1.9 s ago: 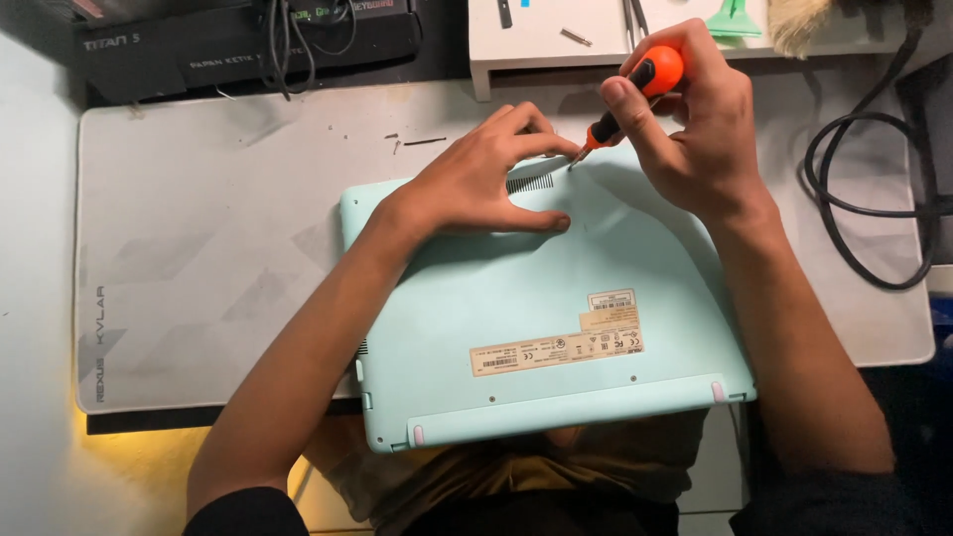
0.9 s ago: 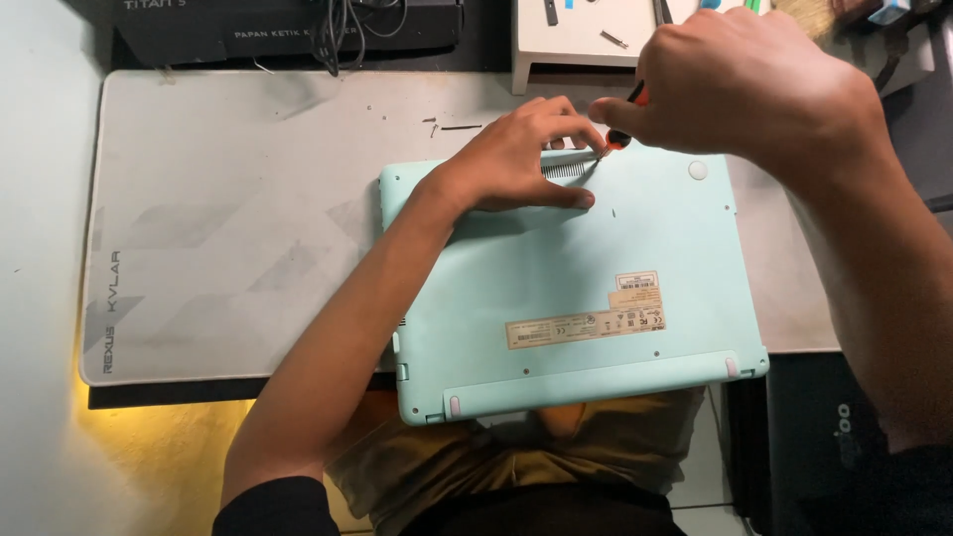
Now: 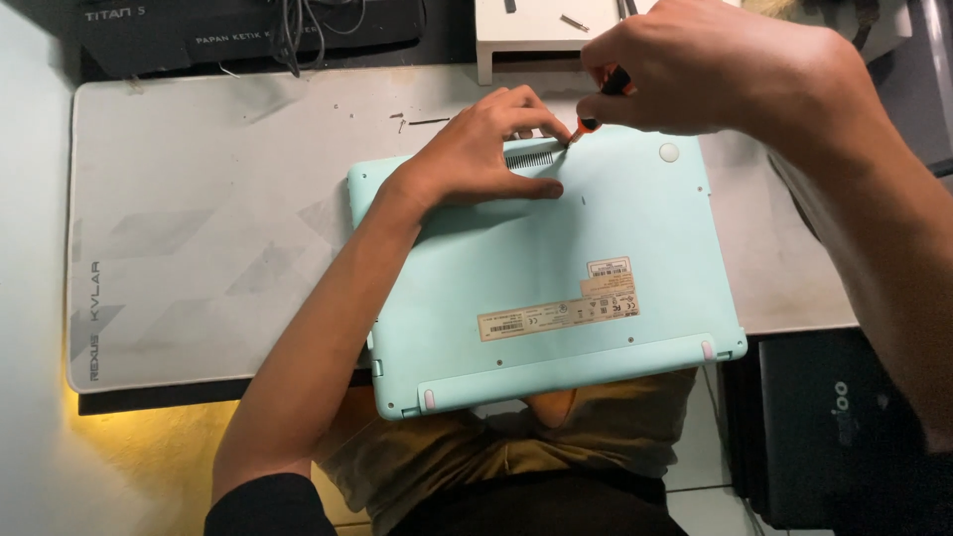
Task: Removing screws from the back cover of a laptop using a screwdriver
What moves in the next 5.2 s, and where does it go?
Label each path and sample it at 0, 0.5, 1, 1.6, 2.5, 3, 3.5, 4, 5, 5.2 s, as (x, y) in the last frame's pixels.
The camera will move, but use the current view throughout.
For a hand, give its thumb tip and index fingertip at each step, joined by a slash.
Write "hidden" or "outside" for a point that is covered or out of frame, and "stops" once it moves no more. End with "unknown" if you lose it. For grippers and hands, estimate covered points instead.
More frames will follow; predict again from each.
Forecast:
orange and black screwdriver: (605, 98) (588, 100) (575, 82) (610, 95) (602, 89) (612, 99) (609, 83) (602, 84) (607, 98) (606, 95)
left hand: (557, 198)/(565, 146) (551, 196)/(560, 141) (565, 200)/(550, 133) (571, 215)/(578, 140) (576, 196)/(559, 147) (572, 190)/(565, 147) (547, 145)/(569, 146) (546, 124)/(563, 147) stops
right hand: (599, 111)/(617, 90) (547, 82)/(599, 85) (562, 99)/(562, 60) (586, 73)/(613, 56) (577, 90)/(609, 65) (574, 104)/(606, 63) (559, 79)/(608, 45) (607, 91)/(597, 44) (569, 61)/(616, 49) (597, 89)/(608, 42)

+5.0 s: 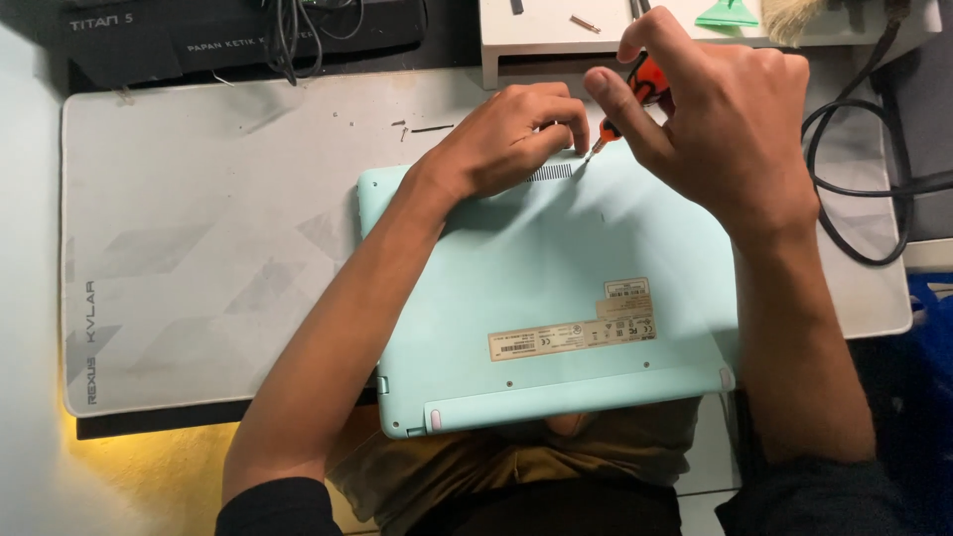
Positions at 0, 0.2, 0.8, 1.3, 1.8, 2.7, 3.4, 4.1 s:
orange and black screwdriver: (627, 107) (626, 104) (622, 99) (625, 104) (626, 106) (652, 95) (639, 113) (775, 79)
small metal screw: (585, 164) (584, 162) (582, 163) (583, 163) (583, 164) (586, 154) (387, 153) (400, 128)
left hand: (569, 135)/(573, 158) (566, 138)/(574, 158) (564, 140)/(572, 162) (559, 145)/(571, 162) (564, 149)/(569, 161) (577, 165)/(572, 161) (368, 154)/(361, 151) (626, 197)/(613, 147)
right hand: (587, 67)/(638, 54) (616, 98)/(629, 48) (623, 98)/(616, 50) (620, 94)/(618, 47) (599, 63)/(634, 67) (635, 70)/(648, 34) (591, 67)/(638, 49) outside/(797, 10)

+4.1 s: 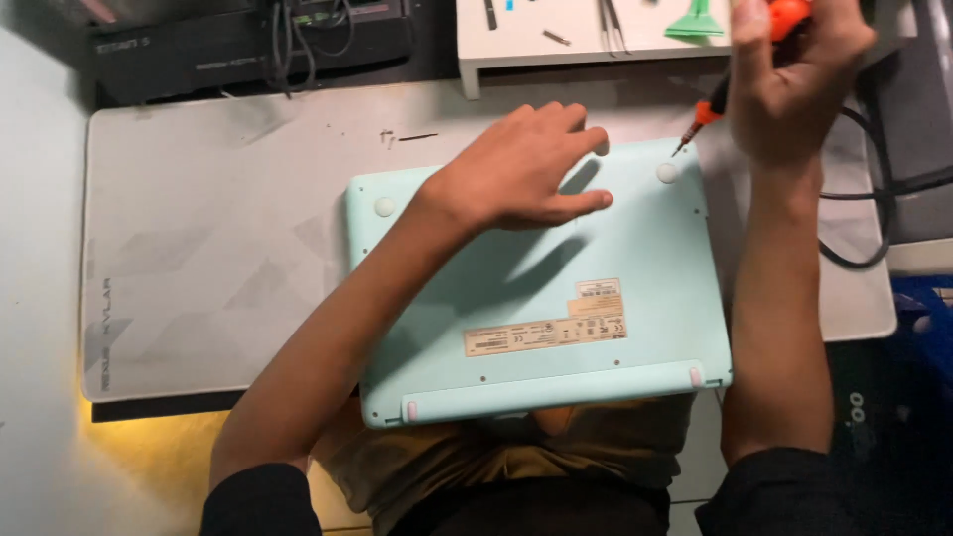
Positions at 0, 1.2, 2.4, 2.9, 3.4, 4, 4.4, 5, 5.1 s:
orange and black screwdriver: (737, 74) (730, 110) (706, 88) (716, 90) (714, 86) (725, 84) stops
left hand: (603, 195)/(590, 148) (666, 201)/(664, 129) (663, 198)/(672, 129) (663, 206)/(673, 133) (668, 203)/(664, 135) (665, 204)/(654, 137) (665, 203)/(655, 139) stops
right hand: outside/(754, 8) (711, 63)/(763, 97) (667, 85)/(718, 83) (696, 47)/(743, 78) (701, 107)/(725, 54) (711, 99)/(731, 43) (710, 99)/(717, 44) (719, 99)/(734, 41) (690, 64)/(738, 36)

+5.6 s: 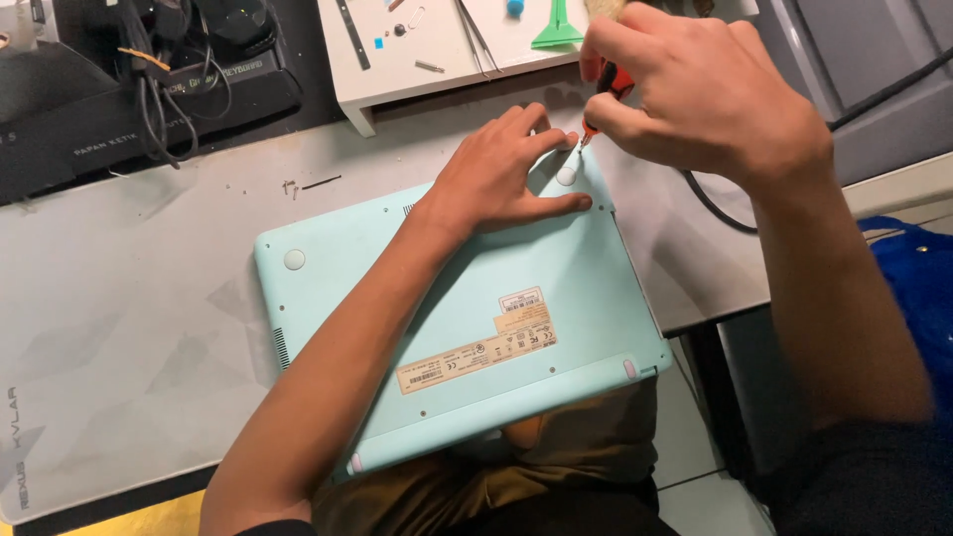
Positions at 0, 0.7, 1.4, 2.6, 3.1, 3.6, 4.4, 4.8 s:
right hand: (605, 102)/(613, 70) (576, 82)/(613, 52) (607, 99)/(608, 69) (599, 112)/(601, 56) (585, 68)/(621, 55) (604, 104)/(623, 64) (605, 103)/(611, 77) (571, 96)/(615, 88)

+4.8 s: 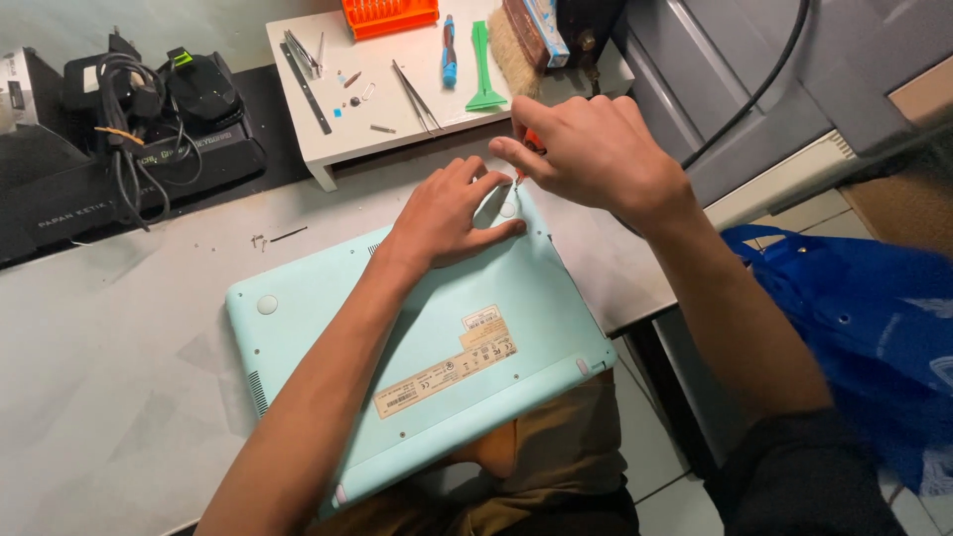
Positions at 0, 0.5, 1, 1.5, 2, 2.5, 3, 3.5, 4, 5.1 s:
orange and black screwdriver: (532, 146) (528, 140) (530, 142) (536, 137) (530, 142) (535, 143) (541, 138) (546, 145) (546, 145) (477, 156)
metal tweezers: (415, 97) (415, 97) (415, 97) (415, 97) (415, 97) (415, 97) (415, 97) (415, 97) (415, 97) (436, 130)
left hand: (521, 226)/(509, 183) (524, 228)/(509, 186) (525, 228)/(509, 183) (517, 221)/(504, 184) (504, 198)/(503, 170) (512, 210)/(514, 186) (501, 201)/(507, 194) stops
right hand: (499, 144)/(536, 136) (509, 131)/(531, 117) (527, 138)/(529, 122) (518, 129)/(541, 110) (513, 148)/(527, 123) (522, 144)/(534, 117) (532, 133)/(543, 110) (536, 136)/(550, 117) (539, 144)/(544, 125) (490, 162)/(513, 149)

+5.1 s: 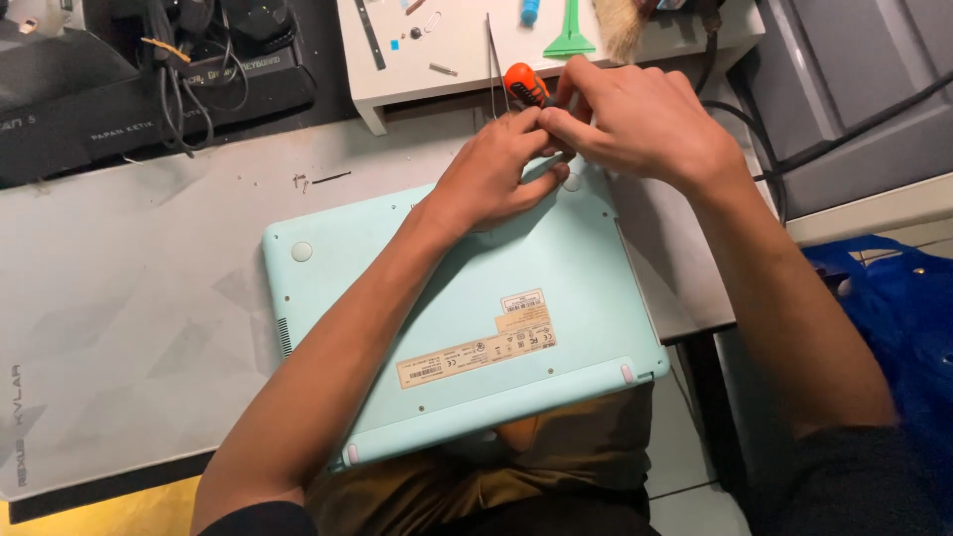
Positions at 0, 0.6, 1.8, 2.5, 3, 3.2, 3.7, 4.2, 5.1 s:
orange and black screwdriver: (539, 107) (613, 77) (614, 159) (512, 179) (518, 172) (524, 166) (634, 119) (572, 161) (592, 128)
small metal screw: hidden (582, 153) (284, 163) (294, 171) (314, 174) hidden hidden hidden hidden
left hand: (560, 171)/(555, 157) (566, 173)/(575, 147) (285, 167)/(277, 171) (287, 175)/(298, 165) (306, 177)/(313, 172) (302, 175)/(303, 159) (453, 347)/(405, 238) (457, 339)/(435, 247) (433, 194)/(433, 163)
right hand: (553, 116)/(581, 104) (603, 92)/(621, 68) (614, 147)/(612, 140) (516, 164)/(507, 163) (518, 160)/(514, 160) (527, 152)/(521, 150) (661, 129)/(666, 112) (582, 176)/(560, 146) (534, 112)/(572, 127)

